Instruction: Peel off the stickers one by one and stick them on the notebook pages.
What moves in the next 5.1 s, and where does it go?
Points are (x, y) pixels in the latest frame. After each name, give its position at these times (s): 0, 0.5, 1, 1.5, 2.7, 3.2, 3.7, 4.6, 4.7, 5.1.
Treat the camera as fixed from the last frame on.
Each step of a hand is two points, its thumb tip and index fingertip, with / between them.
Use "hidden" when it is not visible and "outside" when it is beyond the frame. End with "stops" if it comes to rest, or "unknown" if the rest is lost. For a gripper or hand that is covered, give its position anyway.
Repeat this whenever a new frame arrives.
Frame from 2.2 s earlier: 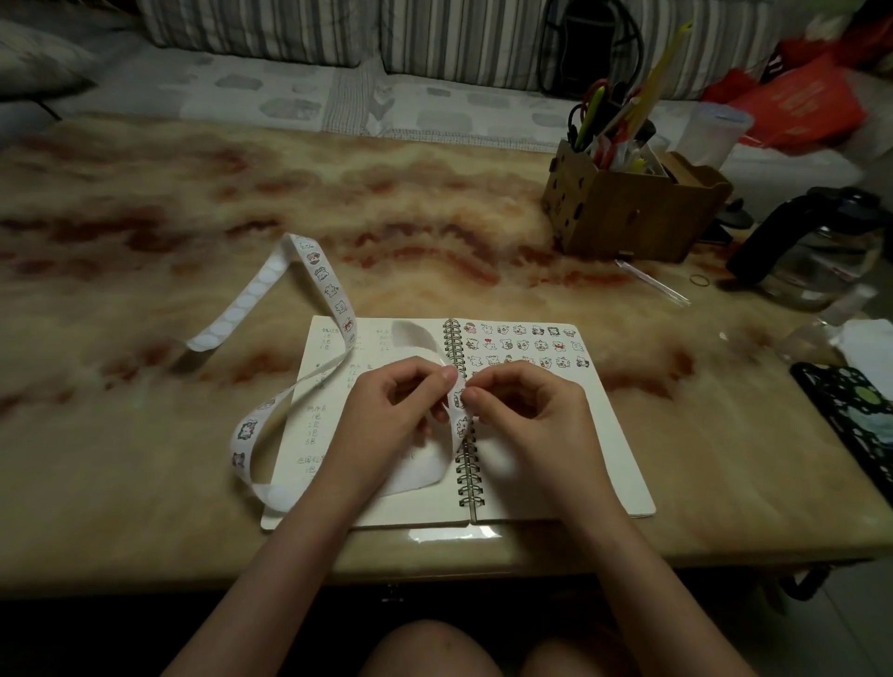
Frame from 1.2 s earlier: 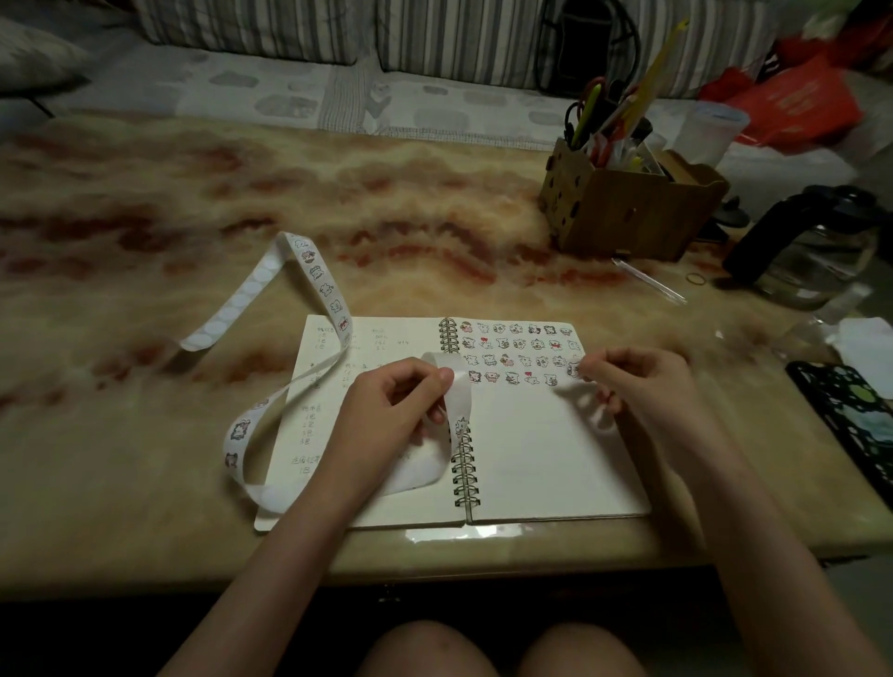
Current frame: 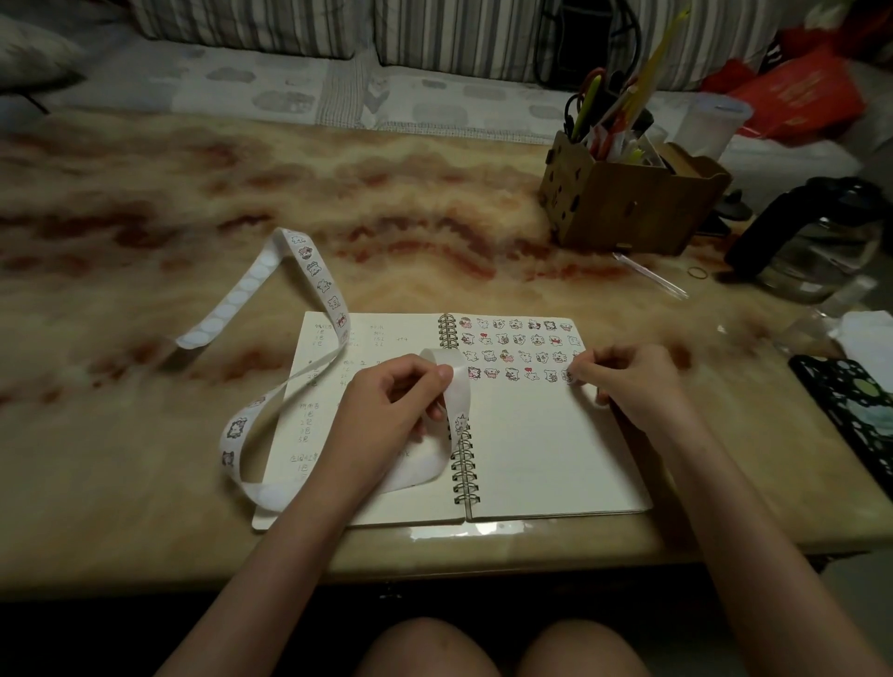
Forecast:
long white sticker backing strip: (237, 427) (237, 428) (237, 427) (238, 429) (255, 405) (245, 405) (253, 399) stops
small round cartoon sticker: hidden hidden hidden (455, 414) (455, 361) (435, 372) (433, 378) (439, 391) stops
round red cartoon sticker: hidden hidden hidden hidden (450, 392) (438, 400) (441, 407) (451, 416) stops
left hand: (445, 368)/(451, 396) (445, 369)/(449, 396) (444, 369)/(448, 398) (437, 361)/(445, 388) (450, 333)/(456, 354) (423, 350)/(439, 357) (420, 360)/(435, 369) (425, 370)/(431, 387) stops
right hand: (573, 368)/(570, 371) (565, 370)/(573, 368) (568, 369)/(575, 366) (487, 374)/(491, 367) (459, 359)/(464, 348) (443, 367)/(447, 356) (441, 374)/(441, 367) (451, 389)/(454, 386) (452, 387)/(455, 386) (470, 374)/(471, 380)

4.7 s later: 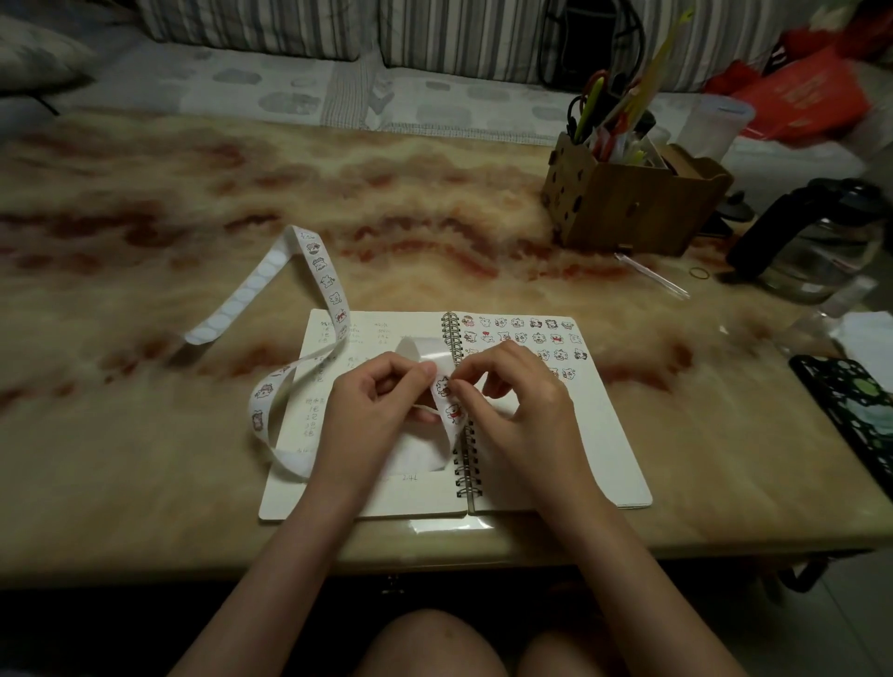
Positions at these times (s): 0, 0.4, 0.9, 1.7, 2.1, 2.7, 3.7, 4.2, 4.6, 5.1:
small round cartoon sticker: (444, 385) (446, 386) (450, 387) (498, 369) (587, 367) (589, 371) stops
right hand: (455, 382)/(458, 382) (472, 370)/(473, 375) (455, 385)/(456, 376) (504, 364)/(508, 363) (594, 362)/(593, 366) (593, 368)/(591, 368) (587, 369)/(593, 364) (588, 362)/(594, 363) (517, 355)/(517, 358) (449, 402)/(452, 388)

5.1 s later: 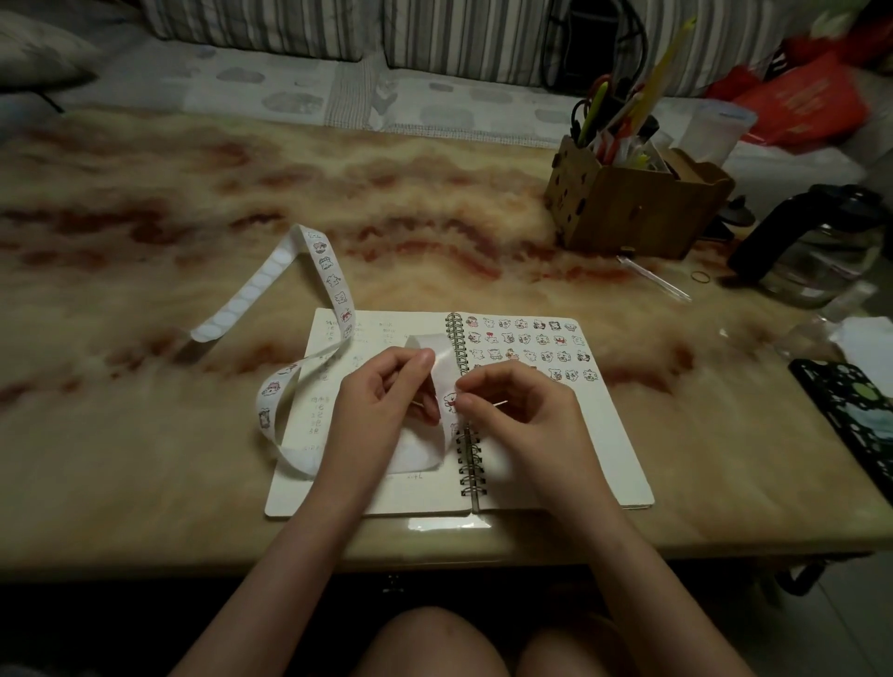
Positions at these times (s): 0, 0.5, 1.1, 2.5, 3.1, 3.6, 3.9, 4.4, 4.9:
round red cartoon sticker: (451, 401) (448, 393) (451, 390) (457, 359) (482, 381) stops
small round cartoon sticker: hidden (447, 424) hidden (455, 391) (442, 397) stops
left hand: (430, 353)/(443, 376) (438, 365)/(442, 378) (436, 362)/(443, 368) (442, 346)/(445, 350) (431, 357)/(432, 362) stops
right hand: (455, 402)/(458, 388) (449, 394)/(456, 388) (453, 391)/(457, 378) (462, 358)/(467, 359) (488, 374)/(487, 380) (489, 378)/(487, 385) (488, 379)/(488, 385) (485, 380)/(485, 388) (488, 380)/(497, 376)

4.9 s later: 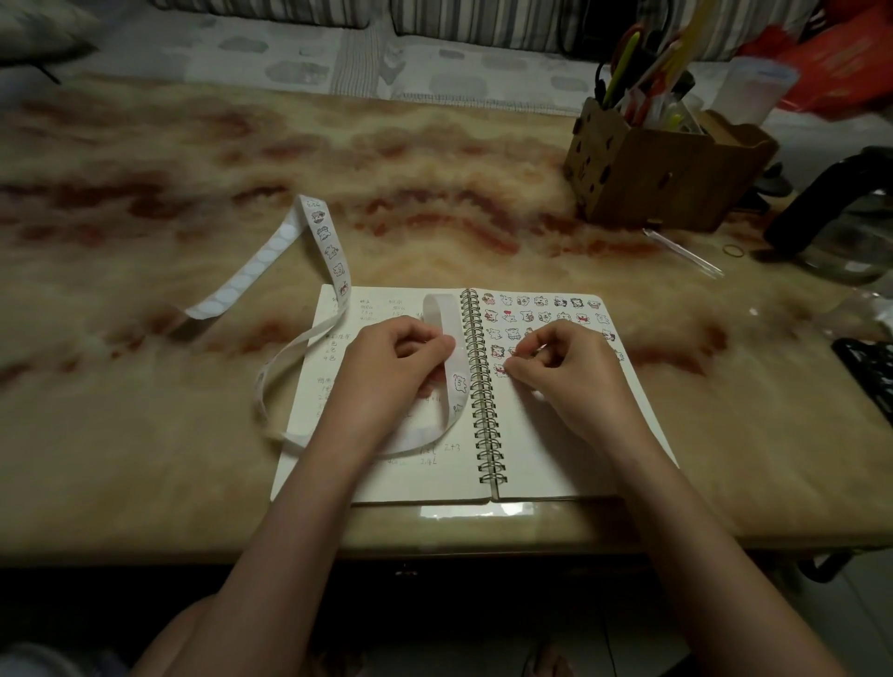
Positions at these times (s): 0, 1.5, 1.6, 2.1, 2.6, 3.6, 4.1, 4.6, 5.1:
long white sticker backing strip: (264, 374) (298, 357) (299, 357) (298, 356) (290, 362) stops
small round cartoon sticker: (459, 381) (477, 339) (478, 340) (477, 342) (529, 355) (524, 368) stops
small round cartoon sticker: (456, 406) (476, 366) (478, 369) (478, 372) (467, 377) (469, 378) (471, 377) stops
left hand: (449, 337)/(451, 345) (469, 324)/(479, 329) (470, 324)/(480, 329) (458, 325)/(467, 338) (442, 334)/(451, 344) (445, 335)/(455, 348) (446, 334)/(457, 347) (444, 335)/(452, 351) (446, 325)/(454, 342)
right hand: (507, 361)/(517, 356) (483, 335)/(483, 326) (483, 336)/(484, 331) (483, 343)/(487, 345) (538, 350)/(536, 355) (526, 360)/(528, 370) (524, 359)/(524, 367) (535, 351)/(538, 352) (535, 330)/(538, 339)

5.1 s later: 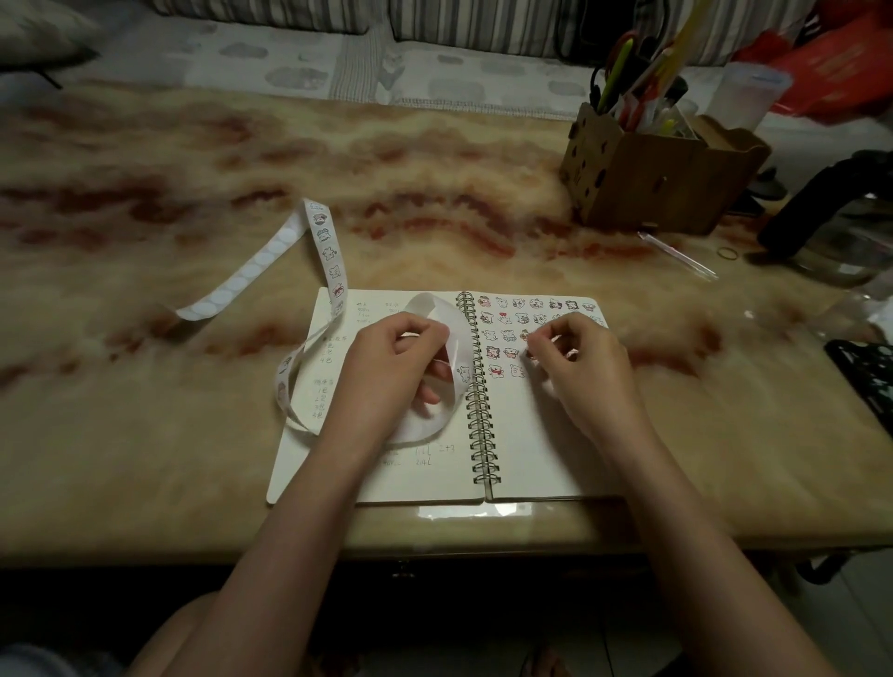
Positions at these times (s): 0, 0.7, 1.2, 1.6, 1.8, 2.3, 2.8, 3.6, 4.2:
long white sticker backing strip: (287, 364) (311, 357) (308, 357) (315, 357) (314, 357) (300, 355) stops
small round cartoon sticker: (465, 373) (465, 347) (465, 345) (471, 347) (475, 345) (514, 339) (539, 365) stops
left hand: (440, 328)/(449, 344) (458, 321)/(461, 335) (456, 317)/(466, 337) (462, 324)/(472, 338) (464, 327)/(470, 336) (446, 329)/(452, 339) (447, 333)/(452, 348) stops
right hand: (529, 333)/(532, 341) (470, 345)/(474, 338) (471, 343)/(472, 334) (474, 344)/(481, 340) (477, 344)/(481, 342) (521, 335)/(528, 334) (545, 360)/(544, 365) (542, 363)/(541, 370) (538, 361)/(540, 368)

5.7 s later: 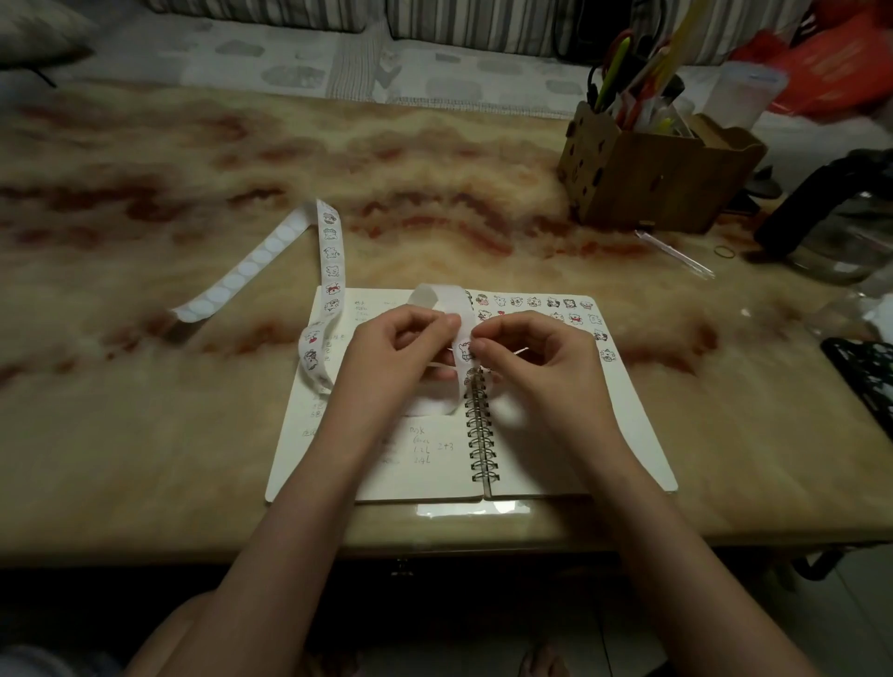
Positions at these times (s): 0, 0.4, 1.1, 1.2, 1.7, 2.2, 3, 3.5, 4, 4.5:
small round cartoon sticker: (466, 350) (469, 351) (471, 352) (471, 351) (496, 341) (559, 363) (558, 367) stops
left hand: (452, 314)/(457, 327) (458, 326)/(466, 341) (465, 331)/(471, 338) (454, 328)/(464, 342) (444, 326)/(454, 344) (444, 333)/(455, 347) stops
right hand: (472, 346)/(474, 334) (474, 344)/(476, 332) (475, 345)/(480, 341) (475, 345)/(479, 346) (501, 338)/(505, 336) (564, 356)/(566, 362) (564, 363)/(562, 368) (559, 363)/(562, 367) (560, 364)/(557, 369) (568, 363)/(578, 353)

